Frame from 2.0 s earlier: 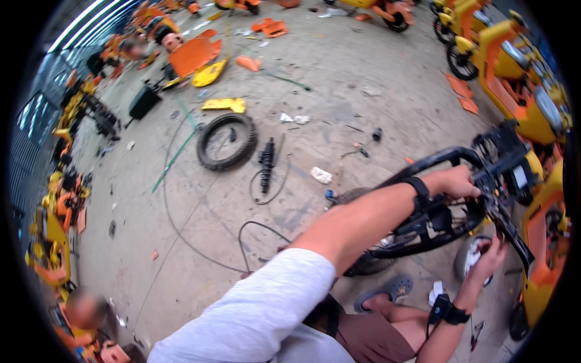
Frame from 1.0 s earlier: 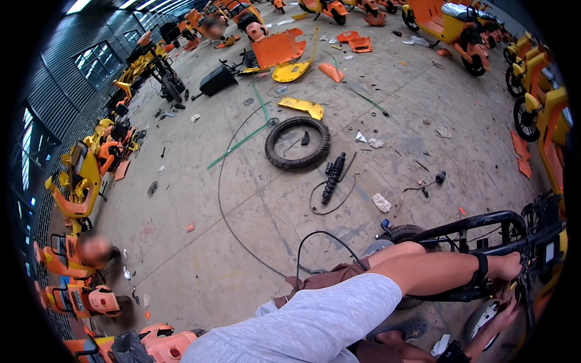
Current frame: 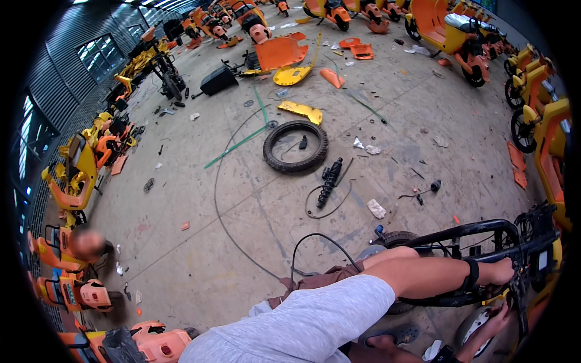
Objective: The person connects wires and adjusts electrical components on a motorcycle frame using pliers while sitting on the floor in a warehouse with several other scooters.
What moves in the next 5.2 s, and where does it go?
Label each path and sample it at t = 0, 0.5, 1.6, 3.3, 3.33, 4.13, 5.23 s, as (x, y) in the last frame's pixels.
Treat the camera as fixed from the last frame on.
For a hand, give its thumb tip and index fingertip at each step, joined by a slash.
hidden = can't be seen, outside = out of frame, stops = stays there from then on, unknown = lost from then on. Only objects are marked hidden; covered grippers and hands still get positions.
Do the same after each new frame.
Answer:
metal combination wrench: hidden hidden (496, 283) (492, 291) (493, 290) (499, 259) (501, 256)
left hand: (511, 268)/(505, 279) (518, 254)/(509, 264) (506, 276)/(495, 286) (504, 282)/(497, 290) (505, 281)/(498, 289) (508, 258)/(501, 260) (502, 260)/(491, 259)

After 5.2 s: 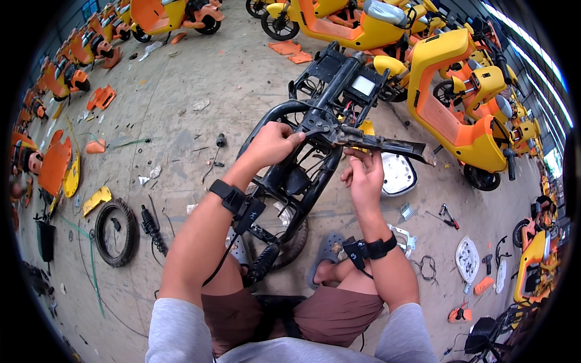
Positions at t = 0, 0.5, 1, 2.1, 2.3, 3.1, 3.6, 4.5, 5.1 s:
metal combination wrench: (301, 135) (302, 148) (327, 161) (320, 159) (329, 161) (299, 133) (298, 135) (322, 154) (304, 140)
left hand: (305, 137)/(296, 147) (308, 134)/(310, 139) (328, 141)/(331, 154) (323, 142)/(324, 152) (330, 144)/(333, 155) (303, 132)/(294, 144) (304, 128)/(303, 136) (328, 144)/(327, 157) (308, 137)/(298, 146)

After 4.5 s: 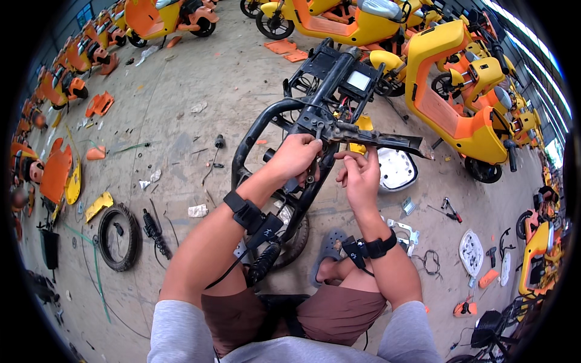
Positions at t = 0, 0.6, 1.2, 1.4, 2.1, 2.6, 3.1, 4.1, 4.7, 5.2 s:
metal combination wrench: (317, 151) (298, 138) (321, 154) (325, 159) (331, 155) (315, 152) (280, 124) (326, 160) (313, 155) (291, 132)
left hand: (322, 140)/(322, 154) (303, 134)/(293, 144) (321, 141)/(325, 150) (325, 143)/(328, 153) (327, 143)/(338, 153) (319, 142)/(318, 159) (290, 115)/(285, 133) (326, 142)/(330, 155) (317, 140)/(321, 158) (299, 131)/(288, 137)

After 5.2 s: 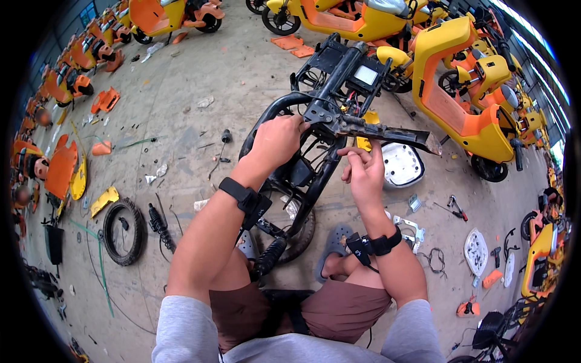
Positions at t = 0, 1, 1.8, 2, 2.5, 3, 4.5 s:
metal combination wrench: (300, 126) (337, 151) (301, 126) (300, 125) (335, 160) (332, 151) (328, 155)
left hand: (308, 125)/(297, 130) (336, 135)/(337, 147) (305, 125)/(294, 132) (304, 120)/(298, 128) (337, 136)/(338, 150) (331, 129)/(334, 146) (333, 136)/(335, 150)

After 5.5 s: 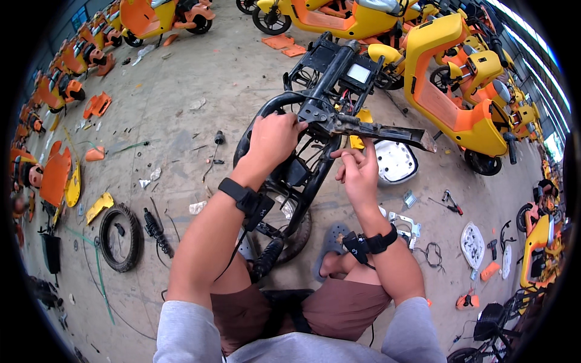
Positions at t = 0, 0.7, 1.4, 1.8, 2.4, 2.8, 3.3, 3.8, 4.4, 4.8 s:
metal combination wrench: (295, 126) (327, 152) (319, 148) (297, 125) (313, 147) (313, 147) (280, 117) (319, 113) (326, 113) (313, 136)
left hand: (303, 124)/(291, 130) (327, 132)/(330, 145) (323, 134)/(323, 145) (303, 125)/(292, 126) (318, 134)/(319, 147) (319, 133)/(319, 145) (295, 113)/(287, 116) (322, 119)/(316, 113) (321, 120)/(317, 114) (318, 128)/(321, 146)
right hand: (346, 152)/(359, 132) (346, 151)/(357, 132) (346, 151)/(357, 131) (347, 151)/(357, 130) (372, 126)/(374, 119) (372, 127)/(372, 120) (368, 130)/(370, 124) stops

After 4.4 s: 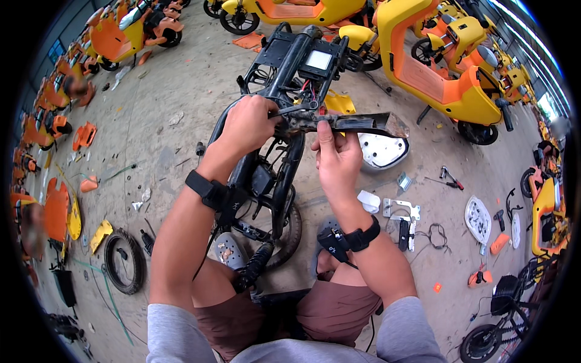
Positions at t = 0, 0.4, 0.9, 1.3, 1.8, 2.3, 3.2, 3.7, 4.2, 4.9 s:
metal combination wrench: (283, 111) (269, 140) (290, 149) (279, 152) (248, 132) (261, 142) (294, 154) (274, 152) (251, 131) (282, 162)
left hand: (278, 119)/(274, 114) (271, 131)/(280, 148) (285, 136)/(297, 149) (280, 140)/(286, 155) (252, 131)/(242, 138) (263, 126)/(276, 143) (288, 132)/(297, 146) (277, 132)/(284, 150) (257, 128)/(247, 137) (279, 142)/(284, 148)

